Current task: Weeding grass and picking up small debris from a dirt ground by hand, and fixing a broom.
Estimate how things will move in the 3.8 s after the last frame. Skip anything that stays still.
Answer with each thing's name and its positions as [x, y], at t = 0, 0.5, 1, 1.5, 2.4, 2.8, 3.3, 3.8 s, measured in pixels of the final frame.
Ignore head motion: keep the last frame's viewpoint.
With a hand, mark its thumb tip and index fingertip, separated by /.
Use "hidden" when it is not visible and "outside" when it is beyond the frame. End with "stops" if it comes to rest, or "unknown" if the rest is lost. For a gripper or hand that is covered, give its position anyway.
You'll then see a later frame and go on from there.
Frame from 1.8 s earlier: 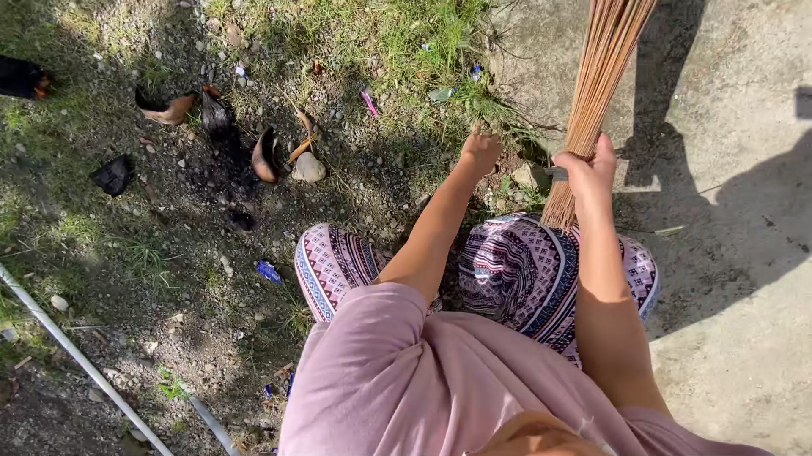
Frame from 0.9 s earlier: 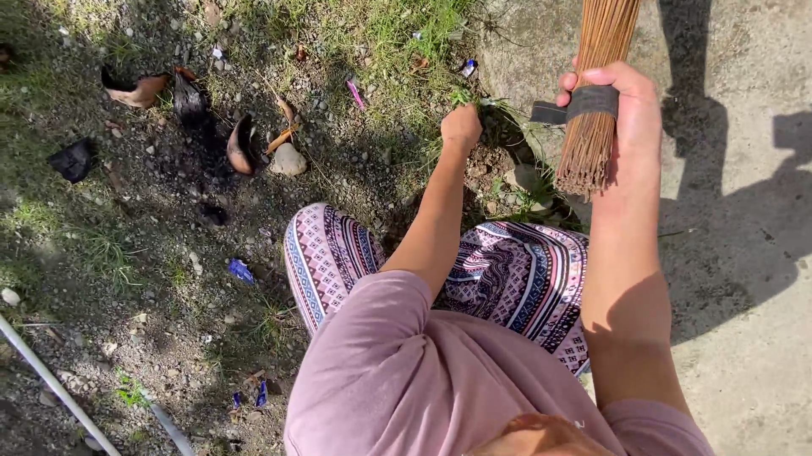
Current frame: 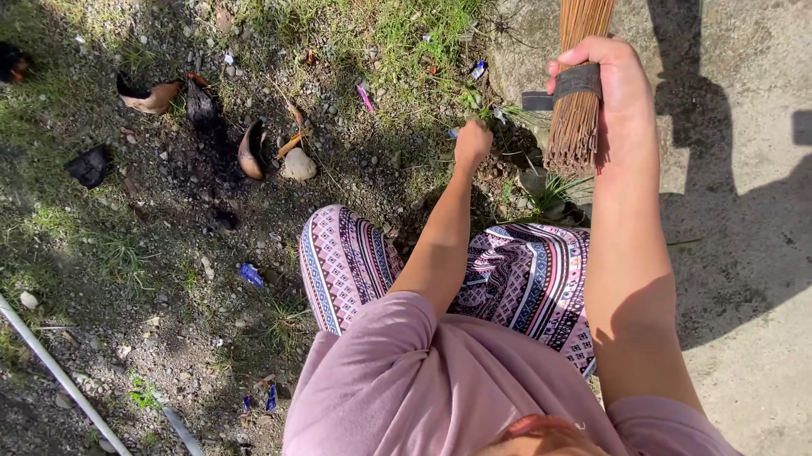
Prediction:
stick broom: [580, 66] [555, 71] [543, 56] [563, 48] [543, 57] [534, 57] [514, 69] [514, 66]
long-bladed grass tuft with roots: [497, 114] [491, 93] [438, 147] [329, 20] [293, 36] [336, 82] [430, 139] [333, 99]
left hand: [485, 129]/[486, 129] [460, 102]/[458, 103] [428, 144]/[420, 137] outside [316, 54]/[337, 66] [358, 68]/[361, 80] [409, 140]/[409, 137] [370, 133]/[367, 130]
right hand: [573, 53]/[565, 54] [554, 34]/[545, 34] [538, 42]/[532, 42] [557, 39]/[555, 36] [536, 40]/[545, 28] [530, 39]/[547, 27] [499, 60]/[518, 48] [503, 54]/[520, 45]

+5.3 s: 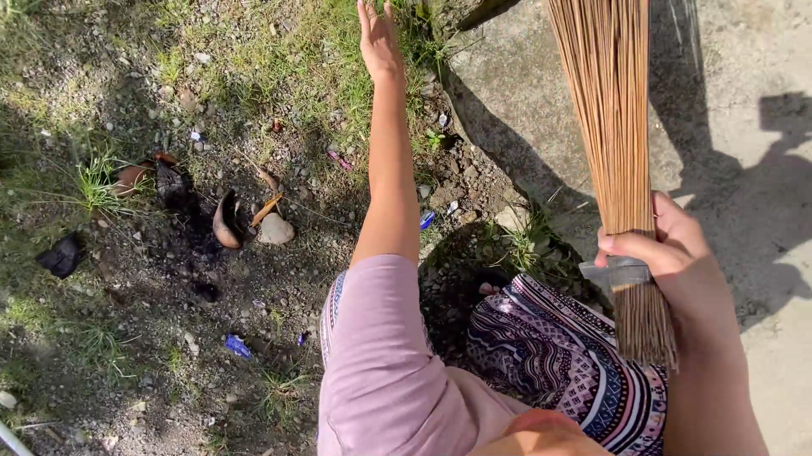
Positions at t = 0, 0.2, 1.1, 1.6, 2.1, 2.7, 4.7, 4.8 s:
stick broom: [618, 158] [623, 163] [597, 162] [578, 163] [599, 158] [607, 154] [664, 141] [661, 140]
thick grass clump with soil: [416, 38] [409, 45] [341, 87] [303, 110] [128, 73] [201, 121] hidden [478, 66]
left hand: [381, 62]/outside [394, 67]/[390, 67] unknown
right hand: [608, 240]/[607, 211] [620, 235]/[613, 203] [594, 193]/[575, 172] [577, 184]/[554, 167] [593, 158]/[570, 142] [606, 163]/[578, 144] [668, 118]/[652, 111] [665, 119]/[650, 108]

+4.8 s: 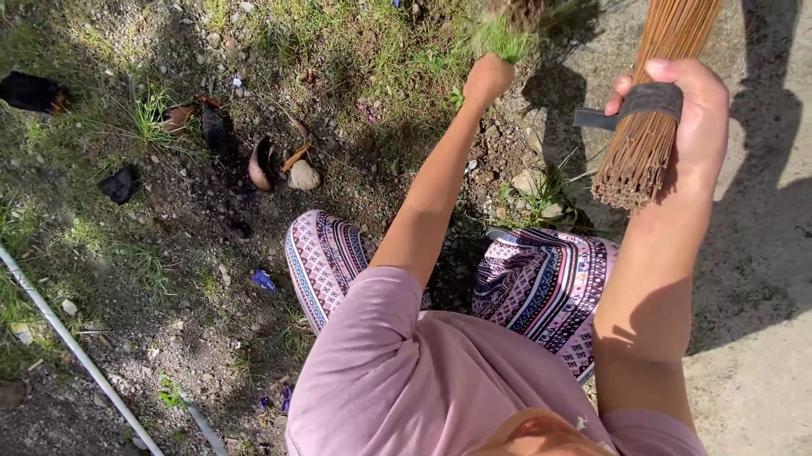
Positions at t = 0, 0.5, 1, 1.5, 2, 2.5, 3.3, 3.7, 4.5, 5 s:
stick broom: [657, 89] [669, 84] [744, 99] [761, 112] [616, 94] [474, 109] [370, 195] [382, 243] [421, 256] [289, 305]
thick grass clump with soil: [510, 28] [223, 60] [162, 46] [162, 46] [162, 46] [162, 46] hidden hidden hidden hidden
small grass sprig: hidden hidden hidden [453, 23] [240, 52] hidden hidden hidden hidden hidden
left hand: [502, 45]/[501, 59] [221, 64]/[218, 73] [476, 41]/[494, 4] [462, 40]/[463, 45] [266, 70]/[224, 74] [364, 156]/[357, 146] [318, 392]/[324, 377] [345, 348]/[378, 344] [444, 398]/[454, 391] [425, 425]/[437, 407]
right hand: [662, 66]/[651, 57] [675, 72]/[664, 60] [746, 138]/[710, 117] [771, 153]/[731, 130] [578, 154]/[596, 102] [465, 201]/[494, 152] [458, 328]/[473, 292] [404, 358]/[422, 329] [509, 420]/[521, 342] [413, 448]/[439, 353]

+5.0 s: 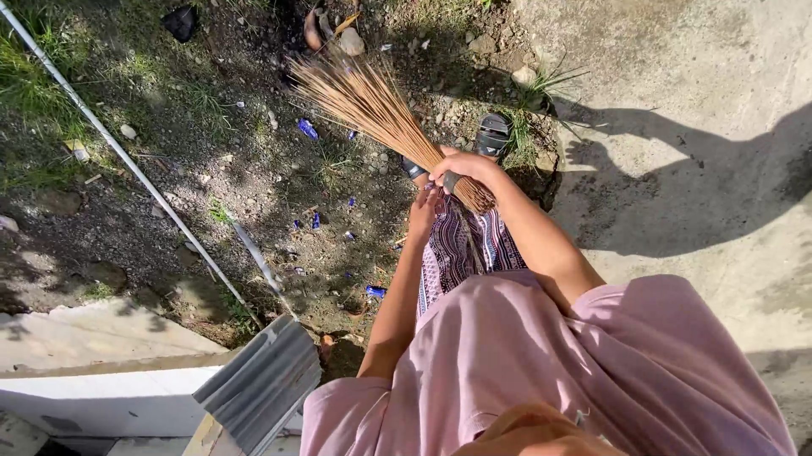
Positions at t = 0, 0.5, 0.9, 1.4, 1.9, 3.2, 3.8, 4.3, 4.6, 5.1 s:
stick broom: [381, 124] [447, 94] [494, 54] [372, 21] [355, 24] [257, 151] [236, 115] [309, 198] [241, 178] [423, 311]
left hand: [436, 192]/[440, 189] [432, 188]/[437, 184] [454, 142]/[469, 147] [465, 123]/[465, 123] [424, 93]/[431, 92] [301, 186]/[329, 169] [319, 247]/[331, 234] [355, 230]/[383, 198] [368, 250]/[381, 225] [419, 312]/[435, 287]
right hand: [438, 187]/[448, 160] [457, 152]/[474, 123] [475, 132]/[490, 106] [429, 111]/[438, 75] [424, 78]/[422, 50] [310, 169]/[300, 151] [206, 120]/[206, 112] [303, 189]/[314, 190] [257, 193]/[250, 183] [422, 296]/[426, 292]

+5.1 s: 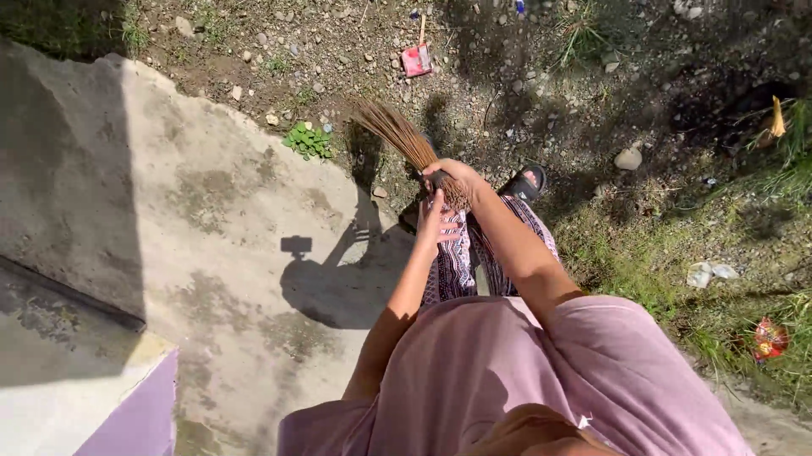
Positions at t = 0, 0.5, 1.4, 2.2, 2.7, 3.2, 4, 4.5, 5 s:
stick broom: [409, 146] [571, 94] [529, 185] [525, 182] [382, 106] outside outside outside outside
left hand: [443, 193]/[440, 194] [481, 197]/[482, 198] [499, 236]/[499, 240] [543, 207]/[546, 213] [449, 180]/[415, 169] [411, 86]/[409, 62] [378, 53]/[378, 32] outside/[310, 1] outside/[246, 5]
right hand: [436, 168]/[435, 173] [547, 150]/[541, 153] [547, 199]/[544, 207] [529, 193]/[525, 200] [412, 162]/[418, 162] [414, 57]/[420, 61] [388, 13]/[403, 11] [311, 3]/[323, 20] [259, 0]/[275, 7]

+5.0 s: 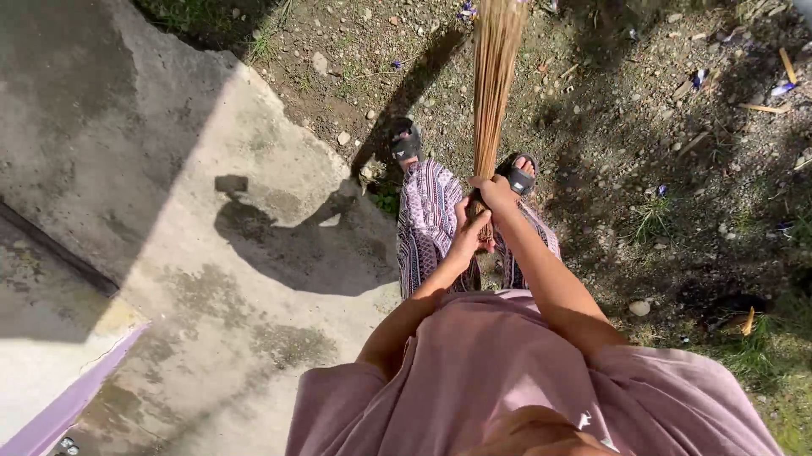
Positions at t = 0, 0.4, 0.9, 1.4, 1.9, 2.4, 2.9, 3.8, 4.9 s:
stick broom: [491, 108] [480, 114] [310, 86] [513, 71] outside [386, 13] [637, 55] outside outside
left hand: [489, 211]/[473, 194] [476, 184]/[467, 173] [359, 155]/[345, 149] [413, 137]/[426, 129] [321, 129]/[329, 126] [360, 86]/[367, 84] [366, 58]/[370, 55] outside outside
right hand: [471, 178]/[475, 179] [471, 156]/[473, 166] [342, 141]/[351, 144] [455, 116]/[452, 121] [466, 28]/[455, 34] [394, 61]/[389, 71] [556, 59]/[555, 68] outside outside

